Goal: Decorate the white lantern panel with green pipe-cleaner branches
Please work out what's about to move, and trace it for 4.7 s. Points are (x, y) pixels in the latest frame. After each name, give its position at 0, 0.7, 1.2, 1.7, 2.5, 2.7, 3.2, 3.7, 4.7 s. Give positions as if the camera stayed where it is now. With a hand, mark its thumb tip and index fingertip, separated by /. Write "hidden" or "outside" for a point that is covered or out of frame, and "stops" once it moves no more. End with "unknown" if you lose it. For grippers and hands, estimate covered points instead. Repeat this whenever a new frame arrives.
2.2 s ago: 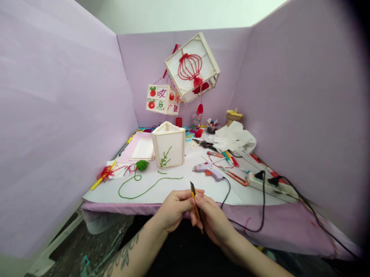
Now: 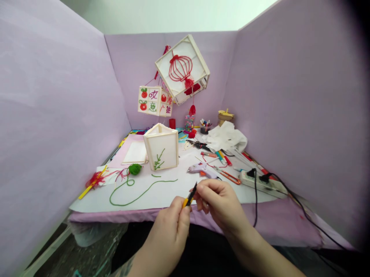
left hand: (188, 206)/(192, 217) (186, 205)/(189, 214) (185, 206)/(188, 215) (185, 205)/(189, 213) (185, 205)/(189, 211) (184, 206)/(188, 210) (184, 207)/(188, 211) (183, 207)/(188, 211) (180, 208)/(184, 207)

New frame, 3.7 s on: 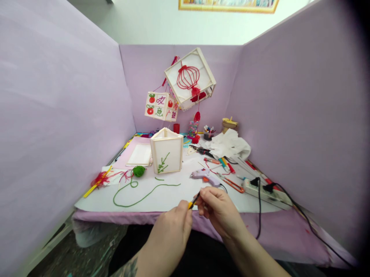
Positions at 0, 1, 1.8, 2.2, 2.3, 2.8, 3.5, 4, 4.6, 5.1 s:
yellow and black utility knife: (191, 204) (189, 205) (189, 206) (191, 208) (191, 208) (189, 205) (182, 205) (178, 205) (181, 208) (175, 205)
left hand: (188, 211)/(192, 215) (183, 212)/(188, 211) (187, 209)/(191, 215) (190, 213)/(192, 218) (189, 214)/(192, 219) (191, 207)/(194, 218) (196, 207)/(195, 203) (193, 204)/(189, 210) (196, 208)/(189, 214) (186, 197)/(184, 208)
right hand: (198, 189)/(199, 203) (199, 191)/(195, 201) (199, 192)/(197, 191) (201, 187)/(205, 198) (203, 185)/(206, 195) (222, 177)/(220, 176) (196, 200)/(200, 199) (195, 202)/(197, 202) (187, 211)/(192, 206) (189, 203)/(193, 198)

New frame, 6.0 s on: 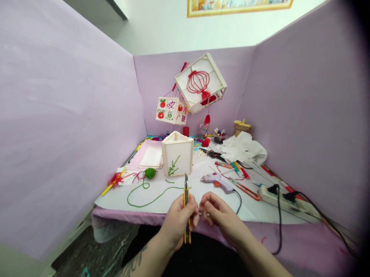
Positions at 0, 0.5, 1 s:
yellow and black utility knife: (187, 208) (195, 201) (205, 180)
left hand: (195, 195)/(195, 209) (192, 197)/(202, 198) (175, 197)/(178, 203)
right hand: (201, 202)/(201, 209) (188, 218)/(185, 213) (205, 186)/(203, 183)

